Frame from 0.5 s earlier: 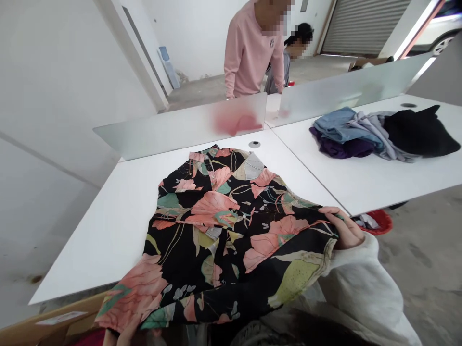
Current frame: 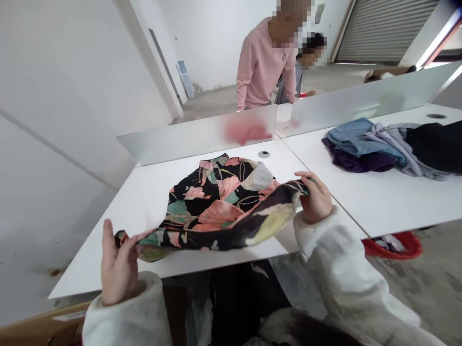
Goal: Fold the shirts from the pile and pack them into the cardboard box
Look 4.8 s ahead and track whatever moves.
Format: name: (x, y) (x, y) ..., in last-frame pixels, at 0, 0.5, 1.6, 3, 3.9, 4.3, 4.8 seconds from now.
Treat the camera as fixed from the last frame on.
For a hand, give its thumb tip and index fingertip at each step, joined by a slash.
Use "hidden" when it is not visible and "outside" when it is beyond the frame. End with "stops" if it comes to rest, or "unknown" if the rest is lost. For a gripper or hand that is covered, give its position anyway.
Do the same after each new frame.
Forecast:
black floral shirt: (220, 211) (215, 183) (221, 208) stops
left hand: (137, 237)/(110, 219) (181, 178)/(174, 170) (229, 243)/(225, 226) (166, 256)/(167, 251) (218, 214)/(214, 202) (218, 225)/(216, 213) (186, 236)/(180, 226)
right hand: (301, 177)/(296, 175) (244, 156)/(244, 150) (254, 223)/(246, 212) (241, 232)/(237, 220) (238, 233)/(236, 219) (241, 231)/(236, 217) (278, 209)/(276, 197)

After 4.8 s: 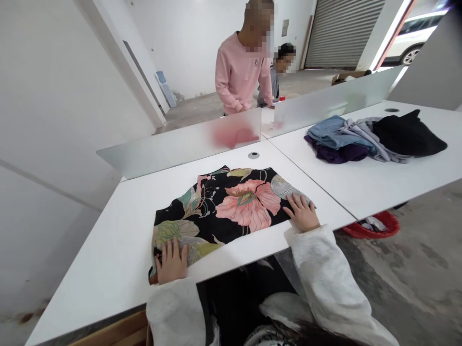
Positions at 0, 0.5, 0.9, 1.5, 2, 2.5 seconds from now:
black floral shirt: (224, 211) (224, 211) (224, 211) (224, 211) (224, 211) (214, 215)
left hand: (185, 247)/(177, 238) (219, 206)/(222, 198) (200, 204)/(195, 196) (166, 213)/(161, 208) (247, 214)/(242, 201) (247, 214)/(241, 201)
right hand: (275, 206)/(271, 194) (220, 206)/(216, 197) (235, 191)/(233, 182) (265, 176)/(266, 169) (265, 176)/(267, 169) (282, 167)/(281, 163)

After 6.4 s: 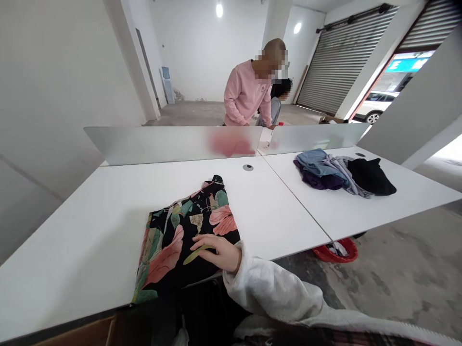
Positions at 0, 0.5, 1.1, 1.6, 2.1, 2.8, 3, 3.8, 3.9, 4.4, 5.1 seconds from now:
black floral shirt: (186, 238) (186, 238) (190, 242) (181, 244) (178, 243) (186, 243) stops
left hand: (164, 239)/(181, 231) (142, 258)/(143, 248) (161, 269)/(160, 262) (145, 289)/(143, 272) (137, 291)/(135, 280) (172, 255)/(167, 242) (171, 257)/(164, 243) (230, 242)/(225, 227) (238, 247)/(233, 229) (244, 271)/(237, 246) (147, 227)/(142, 228)
right hand: (198, 253)/(189, 251) (230, 214)/(223, 209) (184, 212)/(176, 213) (166, 207)/(164, 208) (154, 210)/(149, 210) (178, 220)/(168, 218) (202, 223)/(195, 215) (203, 205)/(201, 194) unknown

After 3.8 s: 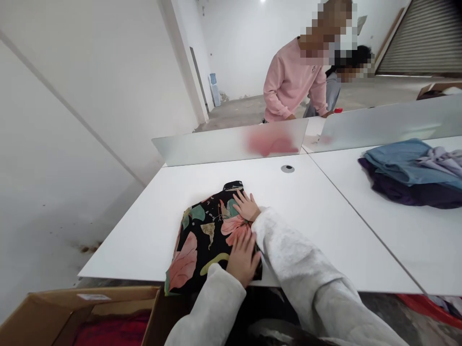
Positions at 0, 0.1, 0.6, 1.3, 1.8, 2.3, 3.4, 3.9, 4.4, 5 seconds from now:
black floral shirt: (213, 238) (213, 238) (213, 238) (219, 240) (224, 238) (220, 240) outside outside outside outside
left hand: (256, 251)/(252, 233) (265, 259)/(261, 237) (269, 287)/(263, 258) (184, 221)/(182, 220) (200, 216)/(195, 214) (198, 217)/(195, 208) outside outside outside outside

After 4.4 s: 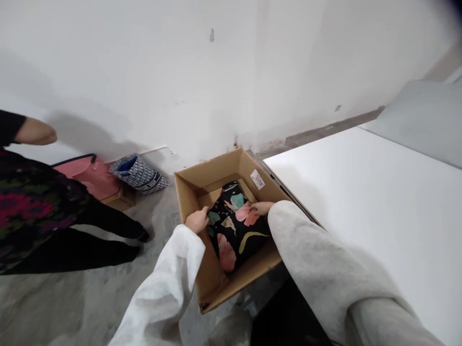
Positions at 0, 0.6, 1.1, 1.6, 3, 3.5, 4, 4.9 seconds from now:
black floral shirt: (235, 226) (253, 227) hidden hidden hidden hidden hidden hidden
left hand: (208, 220)/(210, 210) (237, 246)/(244, 240) unknown
right hand: (243, 208)/(241, 206) (387, 282)/(362, 271) outside unknown

